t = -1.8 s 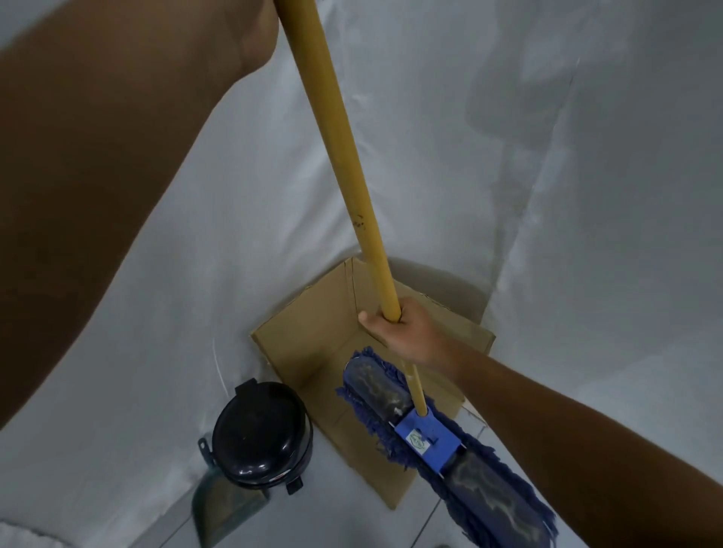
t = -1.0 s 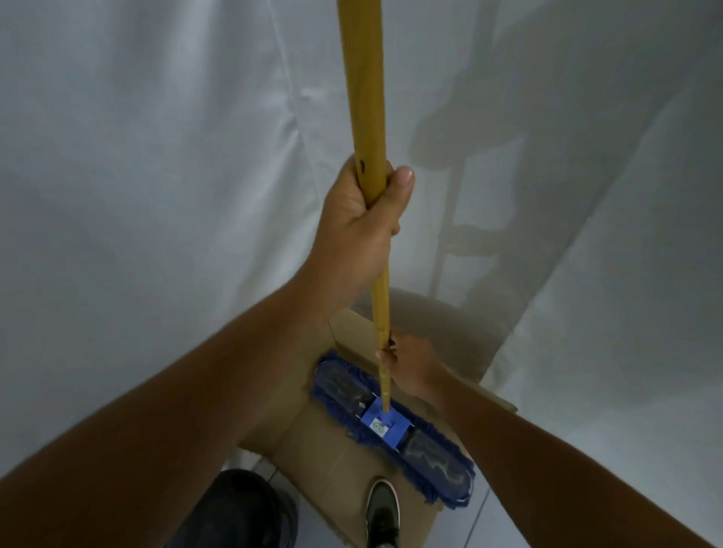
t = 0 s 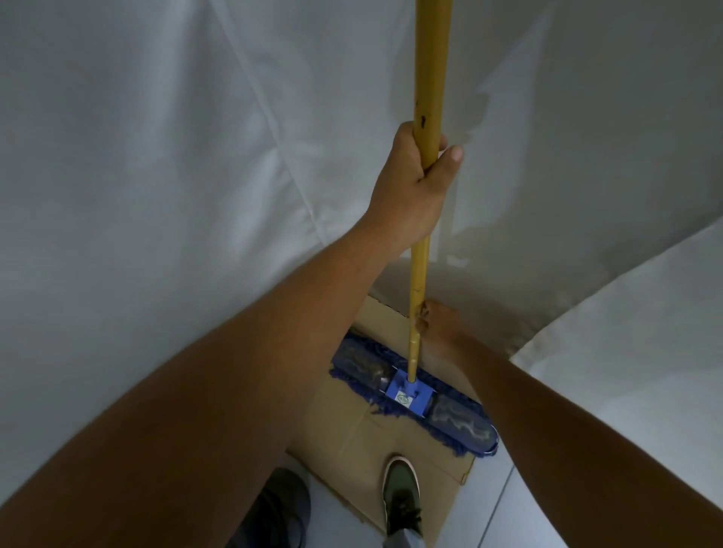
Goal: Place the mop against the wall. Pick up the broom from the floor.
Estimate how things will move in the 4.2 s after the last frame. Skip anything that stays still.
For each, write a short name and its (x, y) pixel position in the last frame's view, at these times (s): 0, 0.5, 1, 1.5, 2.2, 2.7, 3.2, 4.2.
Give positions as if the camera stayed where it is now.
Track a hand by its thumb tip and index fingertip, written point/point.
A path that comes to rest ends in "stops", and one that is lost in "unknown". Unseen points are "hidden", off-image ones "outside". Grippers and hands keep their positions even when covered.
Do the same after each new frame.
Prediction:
yellow-handled mop with blue head: (418, 288) (427, 313) hidden hidden hidden hidden hidden hidden
left hand: (455, 146)/(442, 148) (443, 178)/(433, 169) (207, 470)/(49, 331) unknown
right hand: (415, 315)/(417, 319) (427, 332)/(442, 301) (517, 397)/(530, 284) unknown

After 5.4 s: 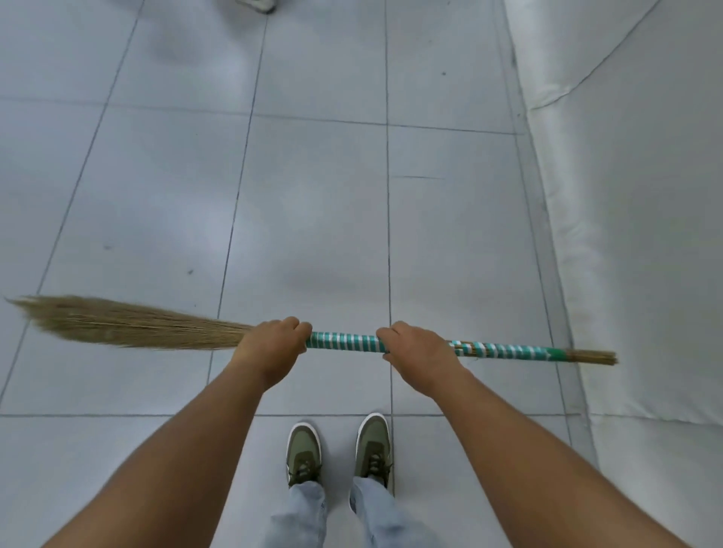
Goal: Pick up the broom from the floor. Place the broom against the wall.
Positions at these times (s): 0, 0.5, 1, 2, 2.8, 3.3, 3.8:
grass broom with green striped handle: (316, 340) (433, 318) outside hidden outside outside outside
left hand: (308, 340)/(307, 333) (426, 315)/(425, 302) outside unknown
right hand: (382, 351)/(383, 339) (531, 394)/(536, 376) outside unknown

